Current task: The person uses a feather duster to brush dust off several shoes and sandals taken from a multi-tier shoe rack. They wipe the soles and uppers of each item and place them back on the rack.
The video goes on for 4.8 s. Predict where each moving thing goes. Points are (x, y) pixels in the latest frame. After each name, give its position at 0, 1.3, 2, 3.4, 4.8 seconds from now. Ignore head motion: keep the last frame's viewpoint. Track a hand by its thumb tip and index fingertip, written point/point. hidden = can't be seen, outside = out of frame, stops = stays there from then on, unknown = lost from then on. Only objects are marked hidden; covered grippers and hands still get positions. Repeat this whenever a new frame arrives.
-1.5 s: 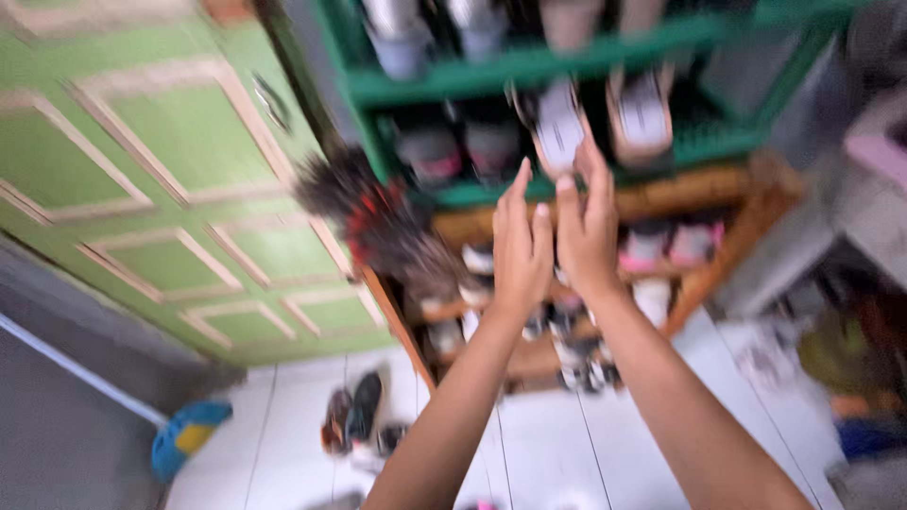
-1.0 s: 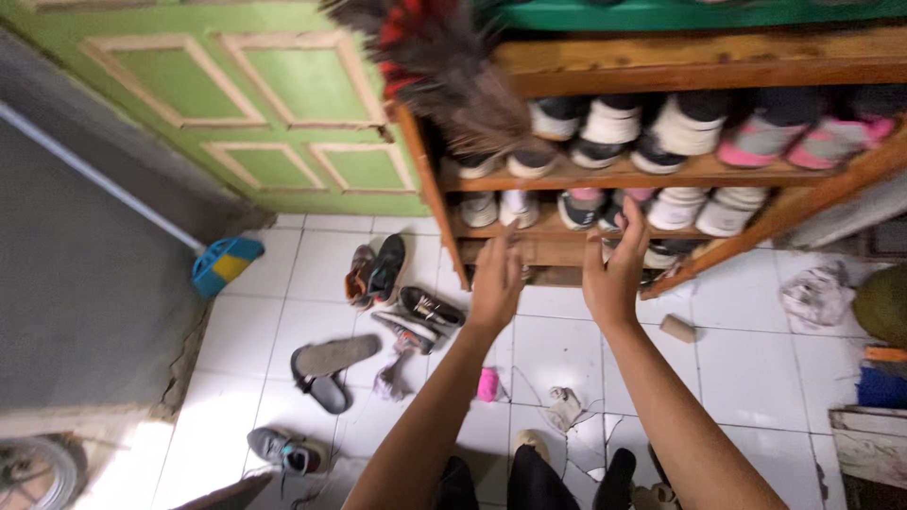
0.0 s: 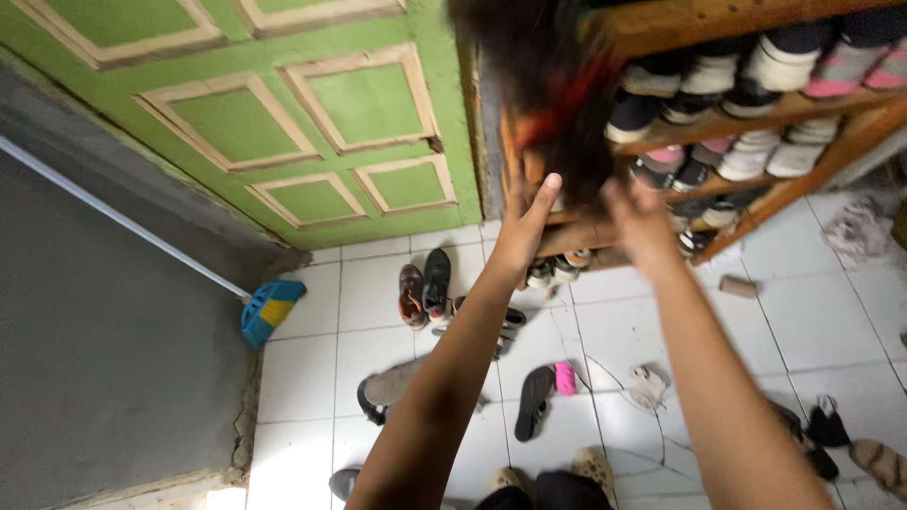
dark feather duster with red band: (560, 106) (584, 327) (615, 342) outside outside
black patterned flip-flop: (534, 402) (531, 370) (589, 325) (723, 205) outside
left hand: (549, 186)/(522, 155) (536, 392)/(516, 365) (571, 322)/(593, 322) (654, 174)/(703, 191) outside
right hand: (611, 186)/(615, 177) (591, 359)/(592, 363) (642, 393)/(640, 382) (865, 291)/(862, 284) outside

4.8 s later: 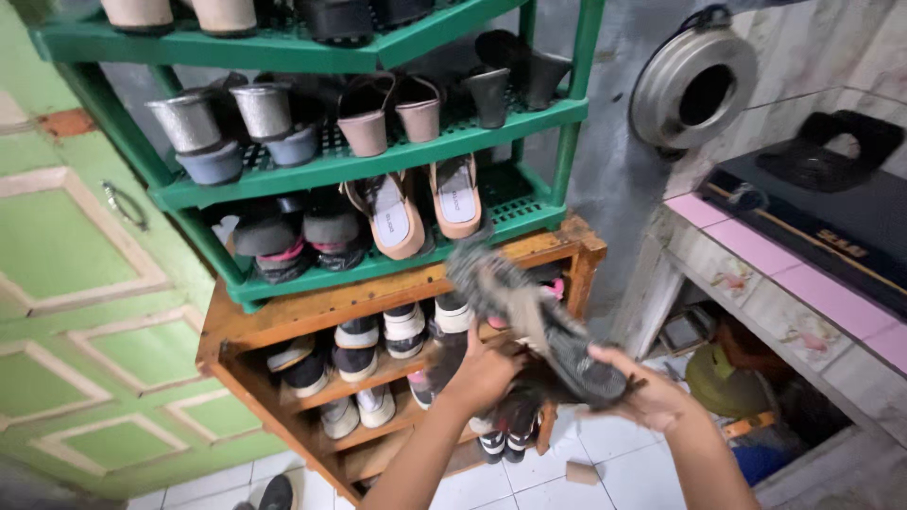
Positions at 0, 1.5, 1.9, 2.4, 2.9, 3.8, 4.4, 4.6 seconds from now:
dark feather duster with red band: (510, 394) (457, 429) (534, 487) outside outside outside (497, 483) (377, 485)
black patterned flip-flop: (539, 323) (539, 184) stops
black patterned flip-flop: hidden hidden hidden hidden outside outside (434, 501) (388, 473)
left hand: (514, 369)/(520, 362) (463, 412)/(465, 407) outside/(520, 478) outside outside outside (390, 489)/(422, 503) (341, 451)/(384, 457)
right hand: (598, 350)/(575, 363) (512, 459)/(521, 451) outside outside outside outside outside outside

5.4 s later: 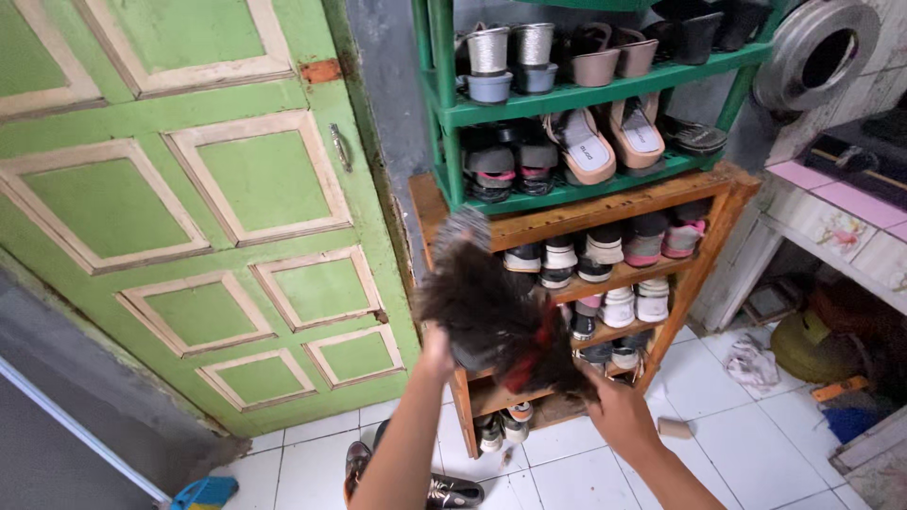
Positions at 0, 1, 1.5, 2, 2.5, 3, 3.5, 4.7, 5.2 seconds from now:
dark feather duster with red band: (499, 323) (384, 267) (456, 211) (462, 205) (462, 205) (535, 204) (741, 144) (768, 125) (796, 234)
black patterned flip-flop: (462, 262) (384, 311) (414, 266) (496, 232) (493, 231) (632, 206) (716, 121) (698, 127) hidden
left hand: (438, 290)/(472, 287) (355, 283)/(392, 283) (383, 271)/(415, 265) (474, 235)/(504, 228) (451, 241)/(478, 260) (513, 269)/(502, 285) (681, 214)/(669, 228) (707, 181)/(707, 209) (747, 274)/(737, 304)
right hand: (593, 403)/(584, 360) (474, 303)/(462, 273) (495, 236)/(474, 214) (520, 218)/(524, 191) (531, 264)/(522, 259) (640, 251)/(636, 241) (731, 137)/(740, 132) (719, 117)/(725, 116) (719, 339)/(728, 332)

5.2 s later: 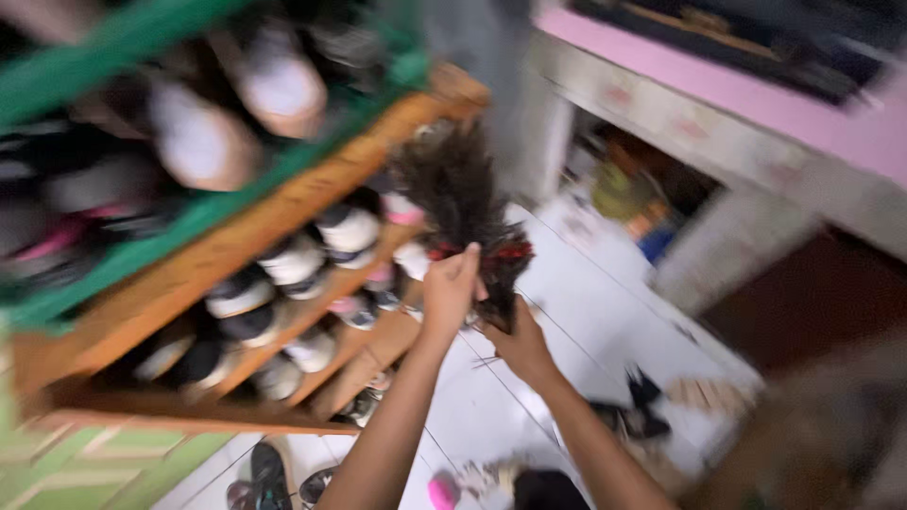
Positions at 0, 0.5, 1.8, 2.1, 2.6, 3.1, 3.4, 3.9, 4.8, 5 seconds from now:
dark feather duster with red band: (471, 227) (605, 366) (546, 400) (543, 366) (485, 359) (430, 391) (442, 372) (417, 430) (423, 455) (368, 448)
black sneaker with white laces: (631, 422) (631, 422) (503, 395) (506, 405) (431, 431) (391, 451) (394, 464) (383, 484) (367, 473) (386, 416)
left hand: (474, 247)/(479, 285) (546, 406)/(546, 392) (483, 421)/(480, 425) (487, 442)/(482, 431) (420, 471)/(445, 456) (386, 479)/(412, 468) (384, 492)/(402, 475) (375, 503)/(411, 488) (369, 507)/(380, 490) (397, 441)/(403, 428)
right hand: (480, 323)/(493, 301) (584, 418)/(579, 427) (557, 446)/(566, 462) (525, 424)/(530, 428) (485, 413)/(491, 416) (474, 430)/(490, 454) (482, 409)/(498, 436) (470, 449)/(489, 458) (436, 472)/(452, 476) (425, 414)/(431, 406)

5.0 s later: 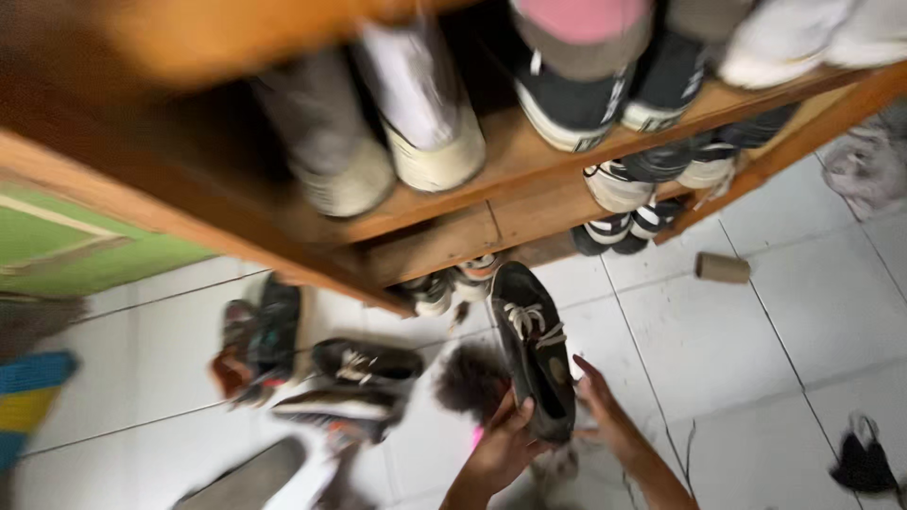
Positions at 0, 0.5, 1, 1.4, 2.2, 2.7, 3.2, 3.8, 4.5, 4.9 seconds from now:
dark feather duster with red band: (471, 382) (471, 382) (501, 465) (509, 402) (588, 374) (625, 371) (610, 389) (657, 335) (626, 298) (615, 302)
black sneaker with white laces: (533, 351) (578, 251) stops
black sneaker with white laces: (367, 361) (367, 361) (380, 375) (374, 379) (537, 370) (551, 363) (533, 361) (545, 338) (557, 266) (555, 250)
left hand: (528, 399)/(534, 378) (555, 311)/(549, 297) (446, 377)/(407, 372) (405, 403)/(371, 414) (510, 375)/(509, 369) (511, 362)/(514, 359) (500, 361)/(508, 354) (513, 352)/(518, 345) (573, 293)/(531, 284) (556, 258)/(525, 245)
right hand: (583, 375)/(581, 361) (600, 259)/(600, 255) (545, 440)/(550, 399) (554, 415)/(569, 381) (627, 368)/(622, 342) (634, 376)/(637, 351) (621, 389)/(626, 370) (649, 347)/(656, 323) (631, 331)/(639, 316) (632, 328)/(640, 312)

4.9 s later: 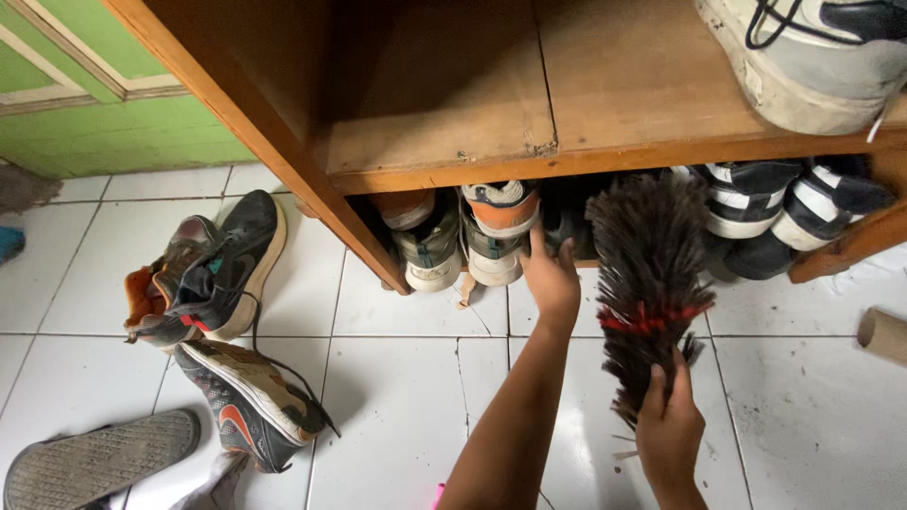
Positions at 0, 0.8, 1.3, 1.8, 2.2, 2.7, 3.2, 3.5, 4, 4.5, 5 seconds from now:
dark feather duster with red band: (649, 290) (474, 381) (327, 402) (449, 353) (594, 347) (677, 346) (632, 241) (580, 333) (309, 376) (356, 332) (510, 345)
black sneaker with white laces: (567, 227) (547, 237) stops
gray and orange sneaker: (248, 401) (248, 401) (345, 410) (399, 423) (503, 427) (563, 249) (563, 200) (587, 186) stops
gray and orange sneaker: (163, 280) (163, 280) (163, 280) (163, 280) (163, 280) (163, 280) (163, 280) (163, 280) (157, 271) (246, 354) (458, 384)
black running shoe with teal tongue: (231, 264) (231, 264) (231, 264) (231, 264) (231, 264) (231, 264) (231, 264) (231, 264) (231, 264) (210, 269) (228, 264)
left hand: (566, 246)/(527, 217) (371, 372)/(332, 368) (340, 431)/(300, 405) (388, 496)/(380, 470) (479, 492)/(472, 452) (579, 335)/(553, 309) (589, 211)/(558, 176) (482, 327)/(477, 303) (190, 330)/(146, 307) (270, 389)/(218, 379) (461, 430)/(446, 410)
right hand: (655, 371)/(673, 352) (478, 462)/(498, 438) (405, 462)/(387, 423) (507, 407)/(490, 366) (632, 437)/(631, 399) (691, 433)/(709, 398) (637, 285)/(645, 255) (530, 395)/(540, 374) (324, 448)/(335, 413) (394, 376)/(411, 358) (572, 410)/(584, 394)

